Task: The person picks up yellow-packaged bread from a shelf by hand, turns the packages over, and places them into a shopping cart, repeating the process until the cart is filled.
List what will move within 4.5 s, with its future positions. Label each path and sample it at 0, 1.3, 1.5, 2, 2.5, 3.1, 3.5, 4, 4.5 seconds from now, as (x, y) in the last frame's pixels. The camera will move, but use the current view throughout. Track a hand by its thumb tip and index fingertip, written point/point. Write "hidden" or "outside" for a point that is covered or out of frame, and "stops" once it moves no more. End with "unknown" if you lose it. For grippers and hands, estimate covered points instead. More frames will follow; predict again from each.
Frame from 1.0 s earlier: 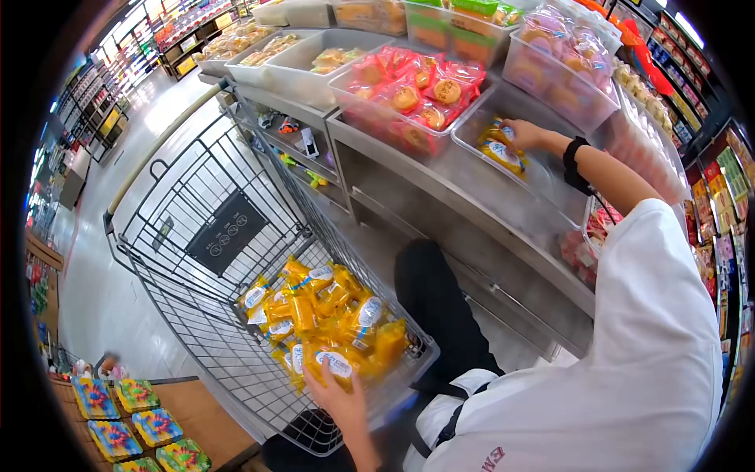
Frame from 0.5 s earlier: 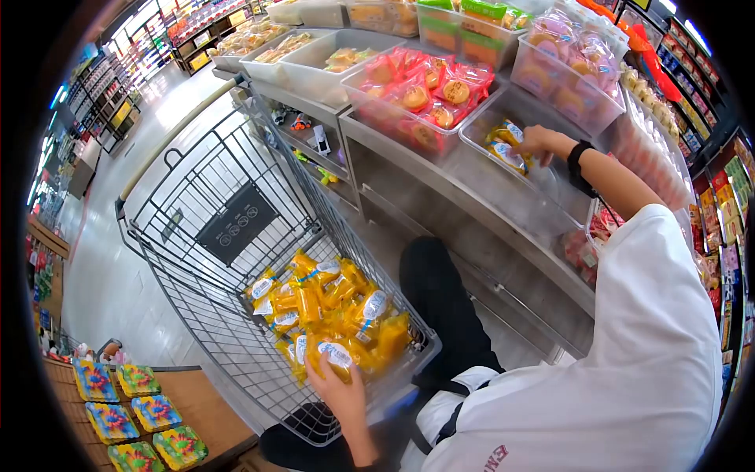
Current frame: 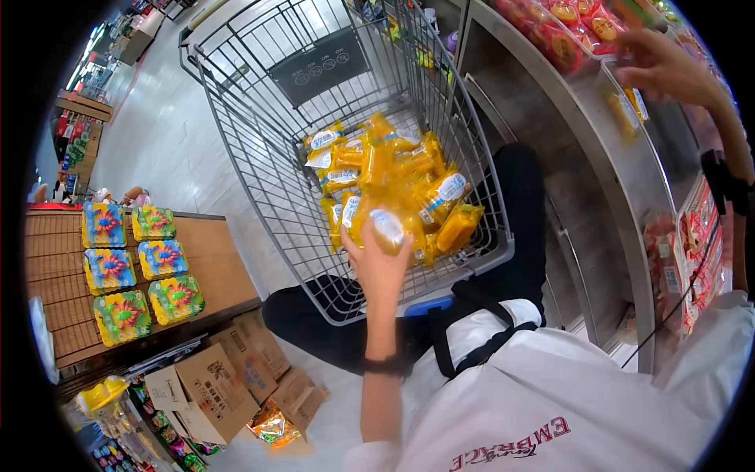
yellow bread pack with white label: (387, 229) (373, 244) (371, 249) (396, 247) (457, 221) (685, 113) (614, 124) stops
yellow bread pack with white label: hidden (411, 216) (415, 216) (429, 210) (466, 241) (688, 120) (621, 118) (619, 100) (622, 100)
left hand: (407, 239)/(369, 213) (339, 242)/(338, 229) (377, 245)/(365, 227) (400, 247)/(374, 220) (445, 271)/(436, 204) (438, 252)/(425, 223) (399, 253)/(386, 231) (390, 252)/(377, 233) (389, 252)/(377, 234)
right hand: (619, 77)/(620, 59) (394, 235)/(391, 195) (398, 242)/(400, 187) (412, 249)/(423, 171) (459, 250)/(472, 175) (686, 106)/(674, 87) (611, 106)/(611, 80) (620, 102)/(625, 83) (621, 104)/(623, 93)

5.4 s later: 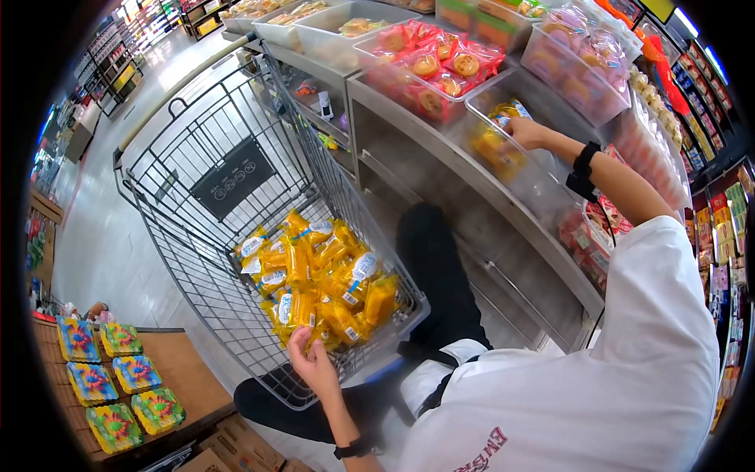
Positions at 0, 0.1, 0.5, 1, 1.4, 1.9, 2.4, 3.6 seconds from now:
yellow bread pack with barcode: (342, 323) (342, 323) (342, 323) (342, 323) (342, 323) (337, 321) (324, 321) (287, 340)
yellow bread pack with blue stripe: (359, 274) (359, 274) (359, 274) (359, 274) (359, 274) (359, 274) (351, 283) (338, 312)
left hand: (318, 340)/(306, 328) (317, 340)/(306, 328) (317, 339)/(305, 326) (318, 338)/(306, 326) (318, 340)/(306, 327) (330, 323)/(316, 308) (332, 333)/(320, 316) (265, 350)/(272, 337)
right hand: (499, 149)/(510, 144) (505, 138)/(507, 136) (503, 118)/(501, 120) (495, 153)/(489, 127) (532, 115)/(519, 98) (518, 68)/(512, 58) (368, 288)/(343, 277) (364, 320)/(348, 298)

